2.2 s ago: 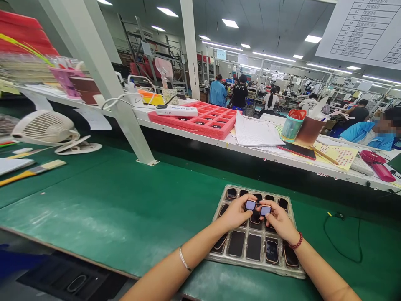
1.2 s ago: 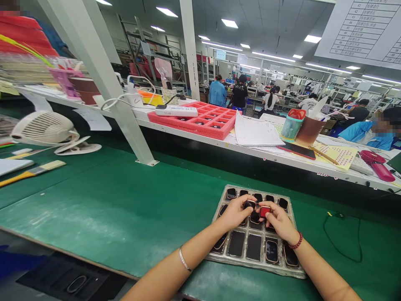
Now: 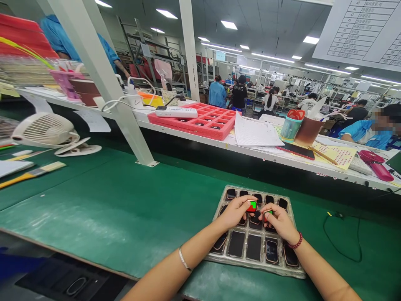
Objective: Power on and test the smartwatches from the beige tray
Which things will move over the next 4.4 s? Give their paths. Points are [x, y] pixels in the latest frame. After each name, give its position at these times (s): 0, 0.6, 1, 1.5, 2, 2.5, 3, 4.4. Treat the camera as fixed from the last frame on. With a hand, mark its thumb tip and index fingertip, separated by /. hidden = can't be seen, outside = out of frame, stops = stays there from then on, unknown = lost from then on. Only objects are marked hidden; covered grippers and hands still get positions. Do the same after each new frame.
rose-gold smartwatch: [252, 206] [253, 206] [251, 206] [249, 205] [251, 205] [252, 205] [250, 205] [247, 195]
rose-gold smartwatch: [268, 215] [268, 213] [267, 214] [266, 209] [268, 213] [266, 212] [265, 212] [267, 201]
left hand: [253, 202]/[258, 199] [255, 209]/[259, 197] [255, 209]/[259, 202] [251, 212]/[256, 201] [252, 211]/[259, 198] [249, 215]/[259, 200] [252, 211]/[258, 201] [245, 191]/[251, 195]
right hand: [263, 214]/[261, 213] [262, 215]/[261, 211] [263, 215]/[261, 211] [263, 215]/[260, 205] [263, 218]/[262, 209] [264, 219]/[261, 208] [264, 218]/[260, 207] [272, 204]/[266, 198]

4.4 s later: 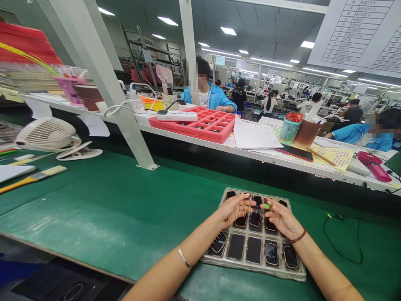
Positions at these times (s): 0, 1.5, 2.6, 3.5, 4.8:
rose-gold smartwatch: [246, 197] [252, 207] [252, 209] [250, 211] [274, 276]
rose-gold smartwatch: [266, 203] [268, 210] [267, 211] [267, 213] [267, 210]
left hand: [245, 193]/[251, 197] [252, 216]/[257, 201] [251, 216]/[258, 203] [255, 210]/[257, 208] outside/[283, 261]
right hand: [272, 205]/[266, 199] [264, 215]/[263, 205] [264, 217]/[263, 207] [265, 213]/[262, 208] [267, 211]/[262, 202]

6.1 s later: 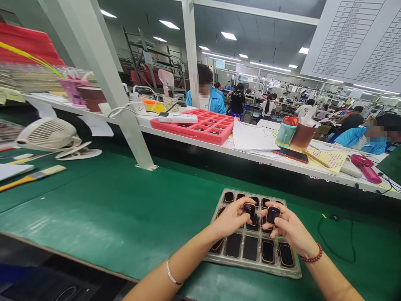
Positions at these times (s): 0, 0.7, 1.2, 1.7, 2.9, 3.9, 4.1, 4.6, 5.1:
rose-gold smartwatch: [249, 211] [250, 210] [250, 210] [248, 208] [252, 209] [246, 206] [246, 209] [240, 224] [233, 242]
rose-gold smartwatch: [273, 215] [269, 209] [266, 206] [263, 209] [258, 210] [260, 210] [259, 213] [250, 247] [250, 247]

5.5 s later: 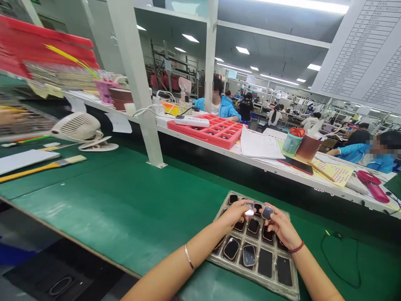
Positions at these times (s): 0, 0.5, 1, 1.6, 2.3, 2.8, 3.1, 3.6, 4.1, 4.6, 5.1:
rose-gold smartwatch: [249, 209] [256, 212] [254, 212] [254, 216] stops
rose-gold smartwatch: [268, 212] [266, 216] [266, 214] [268, 221] stops
left hand: [252, 207]/[255, 205] [257, 211]/[258, 209] [252, 217]/[257, 207] [257, 213]/[257, 212] [258, 216]/[258, 212] [257, 216]/[258, 212] [257, 217]/[258, 213] [255, 223]/[257, 210] [252, 219]/[256, 210] [255, 213]/[257, 209] [252, 221]/[257, 210]
right hand: [269, 213]/[265, 205] [269, 218]/[264, 208] [268, 217]/[265, 207] [269, 216]/[265, 215] [266, 219]/[263, 216] [265, 219]/[262, 217] [265, 219]/[262, 217] [262, 227]/[262, 213] [264, 224]/[260, 215] [266, 221]/[261, 214] [263, 225]/[262, 214]

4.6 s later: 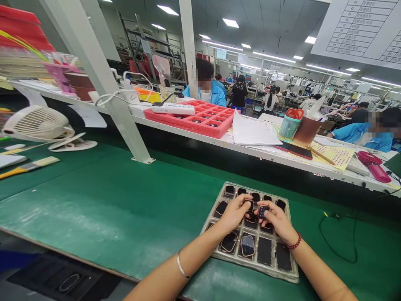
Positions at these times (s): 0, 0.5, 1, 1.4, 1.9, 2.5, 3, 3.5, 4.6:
left hand: [252, 204]/[254, 200] [249, 213]/[254, 201] [251, 209]/[255, 204] [252, 209]/[255, 205] [252, 209]/[255, 205] [248, 209]/[253, 202] stops

